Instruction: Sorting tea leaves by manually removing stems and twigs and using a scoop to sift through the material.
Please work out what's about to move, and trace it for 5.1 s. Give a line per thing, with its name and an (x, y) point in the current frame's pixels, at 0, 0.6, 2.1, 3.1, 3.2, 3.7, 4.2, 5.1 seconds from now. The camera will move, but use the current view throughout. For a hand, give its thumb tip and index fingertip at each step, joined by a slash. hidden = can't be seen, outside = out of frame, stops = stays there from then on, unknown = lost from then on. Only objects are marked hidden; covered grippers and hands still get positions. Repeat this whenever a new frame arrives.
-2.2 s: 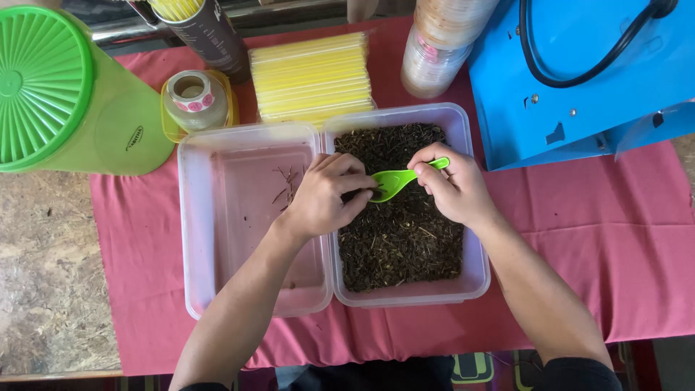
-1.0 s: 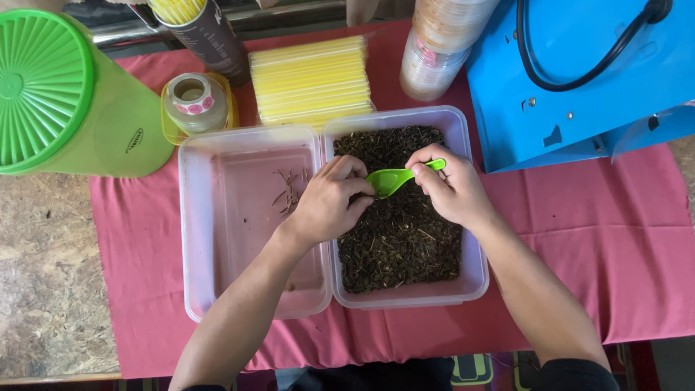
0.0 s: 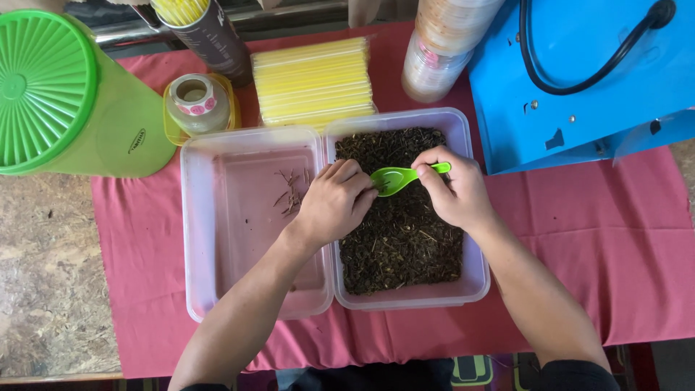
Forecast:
green plastic scoop: (403, 177) (402, 179) (398, 169) (403, 161) (402, 173) (386, 179) (392, 177) (372, 211)
thin brown tea twig: (381, 186) (378, 190) (357, 171) hidden hidden hidden hidden hidden
left hand: (373, 191)/(364, 193) (370, 203)/(374, 186) (348, 174)/(345, 178) (316, 184)/(317, 181) (342, 178)/(340, 177) (345, 170)/(346, 168) (349, 175)/(348, 173) (340, 195)/(346, 185)
right hand: (420, 163)/(414, 166) (423, 165)/(417, 169) (410, 177)/(404, 173) (424, 162)/(412, 160) (423, 170)/(412, 171) (403, 180)/(398, 183) (408, 178)/(403, 178) (382, 193)/(388, 206)

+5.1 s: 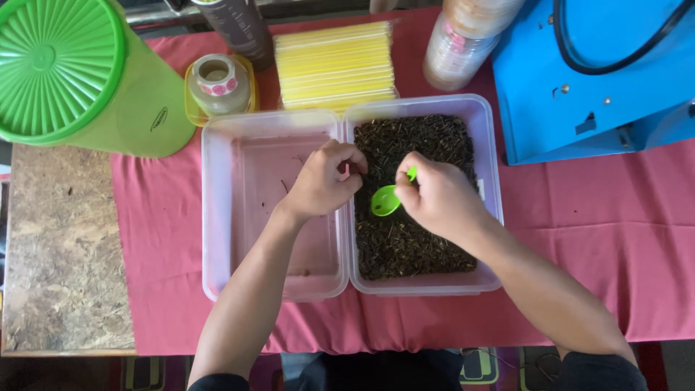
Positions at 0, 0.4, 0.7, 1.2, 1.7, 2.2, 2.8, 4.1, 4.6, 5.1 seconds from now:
green plastic scoop: (392, 194) (398, 189) (381, 203) (385, 195) (390, 185) (407, 173) stops
small dark tea leaf clump: (378, 207) (373, 202) (363, 207) (363, 205) (365, 198) (379, 181) (380, 178) stops
left hand: (358, 180)/(365, 170) (356, 179)/(364, 174) (356, 178)/(363, 174) (353, 176)/(362, 175) (357, 171)/(365, 169) (371, 187)/(379, 173) (373, 194)/(376, 182) (372, 189)/(376, 180) (371, 189)/(372, 185) (373, 193)/(374, 186)
right hand: (403, 177)/(408, 189) (411, 168)/(413, 183) (393, 199)/(393, 208) (399, 183)/(395, 190) (407, 166)/(403, 177) (429, 153)/(424, 162) (427, 153)/(421, 160) (424, 155)/(420, 163) stops

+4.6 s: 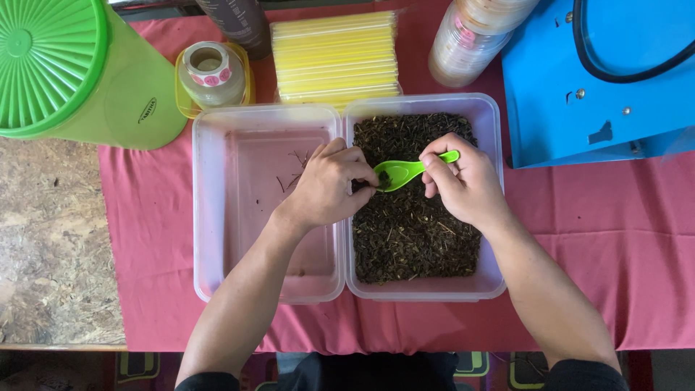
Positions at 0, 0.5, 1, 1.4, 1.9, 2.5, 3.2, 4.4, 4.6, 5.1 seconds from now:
green plastic scoop: (407, 172) (406, 172) (406, 174) (405, 173) (417, 158) (401, 185) (418, 176) (390, 185) (386, 189) (385, 196)
small dark tea leaf clump: (383, 177) (384, 176) (384, 179) (383, 177) (398, 158) (396, 168) (394, 179) hidden hidden hidden
left hand: (371, 189)/(372, 186) (373, 193)/(374, 187) (378, 196)/(374, 190) (377, 193)/(374, 189) (371, 177)/(373, 179) (357, 159)/(359, 169) (368, 158)/(366, 159) (361, 149)/(365, 152) stops
right hand: (429, 157)/(423, 163) (426, 160)/(421, 166) (425, 161)/(420, 168) (422, 162)/(419, 171) (436, 155)/(430, 159) (416, 187)/(409, 197) (435, 163)/(431, 172) (403, 175)/(401, 179) (406, 173)/(402, 188) (403, 181)/(399, 192)

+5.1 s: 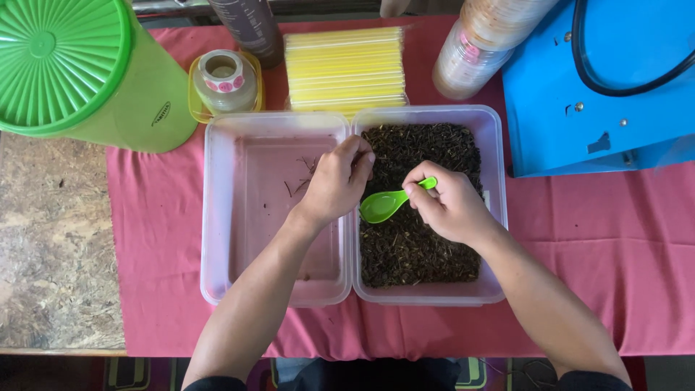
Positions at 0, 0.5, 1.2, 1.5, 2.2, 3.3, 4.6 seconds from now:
green plastic scoop: (393, 201) (411, 187) (418, 172) (417, 173) (420, 172) (422, 170) (426, 154)
thin brown tea twig: hidden (382, 201) (394, 180) (396, 182) (398, 186) hidden hidden
left hand: (371, 156)/(373, 160) (374, 159)/(375, 160) (380, 169)/(376, 173) (388, 180)/(391, 171) (393, 195)/(390, 187) (364, 156)/(368, 164) (349, 200)/(342, 166)
right hand: (410, 187)/(406, 197) (432, 169)/(428, 168) (443, 158)/(438, 162) (441, 159)/(435, 165) (442, 158)/(436, 161) (436, 165)/(433, 167) (441, 154)/(437, 152)

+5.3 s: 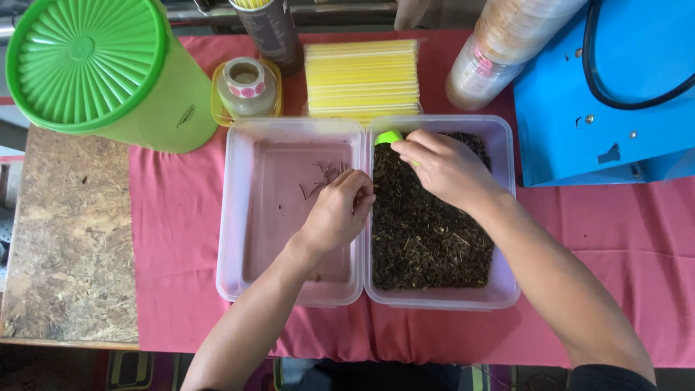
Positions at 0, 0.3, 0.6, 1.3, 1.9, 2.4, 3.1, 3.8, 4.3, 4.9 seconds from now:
green plastic scoop: (391, 138) (409, 178) (408, 208) (416, 197) (408, 207) (411, 202) (419, 194) (418, 204) (429, 185) (424, 223)
thin brown tea twig: hidden hidden hidden hidden (378, 216) (380, 210) (394, 202) (392, 195) (391, 189) hidden
left hand: (374, 198)/(369, 194) (373, 199)/(369, 194) (371, 198)/(368, 195) (370, 197)/(370, 190) (373, 215)/(376, 204) (374, 213)/(380, 203) (383, 205)/(385, 202) (392, 217)/(382, 216) (385, 189)/(386, 188) (383, 187)/(389, 176)
right hand: (406, 154)/(395, 146) (429, 199)/(417, 188) (423, 231)/(408, 221) (431, 191)/(427, 197) (423, 194)/(416, 202) (428, 191)/(419, 191) (438, 183)/(431, 184) (431, 193)/(423, 195) (447, 183)/(438, 187) (440, 217)/(442, 233)

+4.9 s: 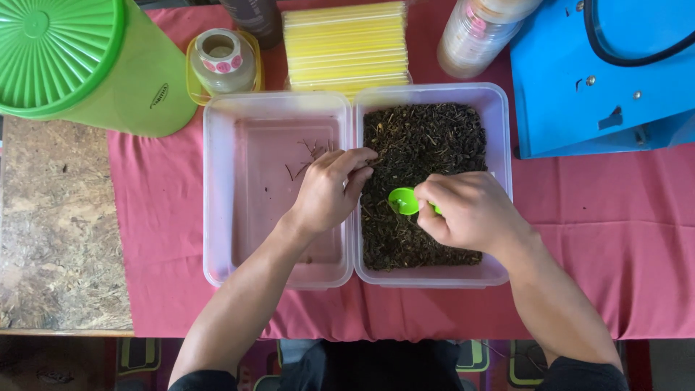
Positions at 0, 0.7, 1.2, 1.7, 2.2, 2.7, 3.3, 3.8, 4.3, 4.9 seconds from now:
green plastic scoop: (412, 202) (411, 193) (405, 193) (400, 198) (398, 194) (419, 172) (415, 176) stops
short brown tea stem: hidden (387, 203) (379, 203) (375, 206) (372, 204) (388, 178) (391, 182) hidden hidden hidden
left hand: (369, 166)/(375, 154) (373, 172)/(373, 166) (363, 168)/(373, 176) (363, 169)/(378, 172) (366, 170)/(379, 171) (379, 178)/(386, 175) (383, 179)/(384, 177) (387, 186)/(381, 183) (384, 181)/(378, 179) (388, 182)/(381, 185)
right hand: (428, 196)/(431, 212) (426, 172)/(422, 183) (422, 178)/(416, 186) (419, 182)/(413, 188) (420, 182)/(412, 186) (440, 158)/(434, 160) (436, 162)/(429, 167) (432, 165)/(425, 174) (436, 165)/(428, 170) (431, 171)/(426, 176)

